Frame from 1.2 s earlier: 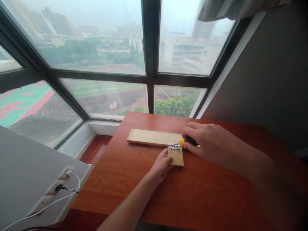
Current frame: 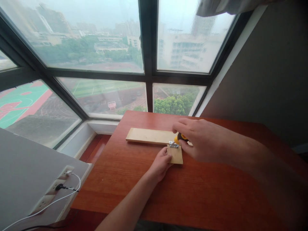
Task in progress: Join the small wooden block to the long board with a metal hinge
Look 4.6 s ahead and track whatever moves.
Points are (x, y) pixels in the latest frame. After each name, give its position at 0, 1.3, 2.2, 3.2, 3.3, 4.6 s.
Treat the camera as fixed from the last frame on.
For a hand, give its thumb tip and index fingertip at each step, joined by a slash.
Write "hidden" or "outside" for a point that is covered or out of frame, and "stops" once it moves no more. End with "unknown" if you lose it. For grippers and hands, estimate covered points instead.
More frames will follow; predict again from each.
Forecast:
yellow and black screwdriver: (179, 137) (185, 137) (182, 136) (188, 138) (188, 138) (191, 141)
right hand: (182, 140)/(180, 140) (185, 130)/(191, 129) (185, 132)/(182, 121) (194, 135)/(193, 131) (194, 136)/(192, 131) (197, 138)/(196, 135)

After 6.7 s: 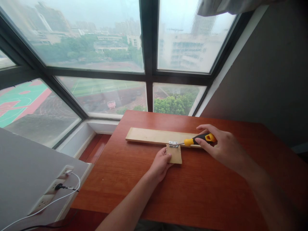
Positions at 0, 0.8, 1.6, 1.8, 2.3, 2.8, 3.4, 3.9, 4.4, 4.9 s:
yellow and black screwdriver: (193, 141) (199, 141) (204, 142) (204, 141) (198, 140) (199, 139) (196, 139) (193, 136) stops
right hand: (198, 139)/(197, 130) (208, 138)/(206, 134) (214, 138)/(213, 137) (213, 138)/(214, 137) (201, 138)/(206, 135) (204, 135)/(208, 131) (203, 135)/(204, 126) (199, 134)/(197, 122) stops

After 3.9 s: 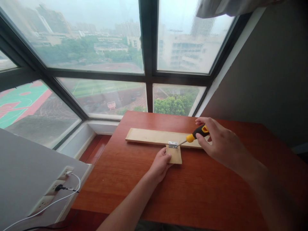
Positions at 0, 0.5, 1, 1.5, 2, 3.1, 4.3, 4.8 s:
yellow and black screwdriver: (193, 137) (193, 137) (194, 137) (195, 140) (196, 139) (196, 139) stops
right hand: (199, 134)/(196, 122) (199, 134)/(199, 123) (201, 134)/(199, 123) (199, 135)/(201, 125) (200, 134)/(203, 125) (199, 134)/(203, 123) (205, 137)/(205, 127) (206, 139)/(204, 127)

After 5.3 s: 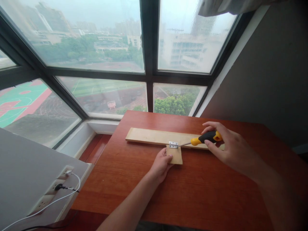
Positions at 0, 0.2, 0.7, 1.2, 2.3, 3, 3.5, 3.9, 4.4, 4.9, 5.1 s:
yellow and black screwdriver: (198, 141) (198, 140) (197, 139) (198, 139) (193, 139) (191, 139) (190, 139) stops
right hand: (206, 140)/(204, 128) (202, 136)/(207, 124) (199, 134)/(205, 125) (202, 134)/(207, 125) (198, 138)/(196, 124) (196, 138)/(194, 125) (194, 138)/(191, 125) (195, 139)/(191, 124) (195, 138)/(191, 125) (195, 137)/(192, 123) (193, 136)/(191, 122)

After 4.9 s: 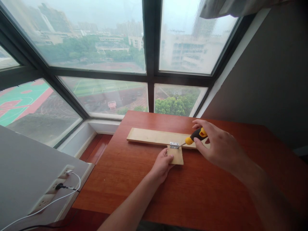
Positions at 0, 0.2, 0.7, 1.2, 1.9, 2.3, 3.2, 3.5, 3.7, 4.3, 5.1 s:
yellow and black screwdriver: (191, 139) (190, 139) (189, 140) (190, 140) (192, 139) (190, 139) (193, 138) (193, 138) (193, 138) (196, 139) (198, 140)
right hand: (196, 137)/(193, 124) (194, 137)/(192, 123) (194, 138)/(190, 124) (193, 137)/(192, 123) (193, 135)/(196, 122) (196, 138)/(192, 122) (198, 136)/(197, 120) (194, 133)/(199, 120) (197, 134)/(196, 121) (201, 136)/(199, 123) (206, 138)/(203, 129)

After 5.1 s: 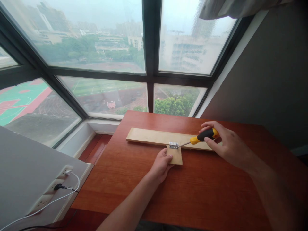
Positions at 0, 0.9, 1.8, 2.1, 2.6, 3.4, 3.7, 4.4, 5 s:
yellow and black screwdriver: (197, 139) (199, 140) (200, 142) (201, 142) (204, 145) (202, 149) (199, 156) (197, 154) (196, 154)
left hand: (175, 157)/(174, 150) (175, 156)/(174, 149) (175, 157)/(174, 149) (175, 157)/(174, 149) (174, 156)/(174, 149) (174, 157)/(174, 150) (170, 160)/(168, 151) (160, 153)/(165, 152) (163, 155)/(171, 153)
right hand: (206, 137)/(202, 128) (207, 138)/(205, 131) (206, 135)/(210, 137) (209, 137)/(207, 133) (213, 135)/(211, 140) (214, 152)/(208, 153) (202, 166)/(196, 160) (192, 157)/(196, 165) (192, 157)/(196, 165)

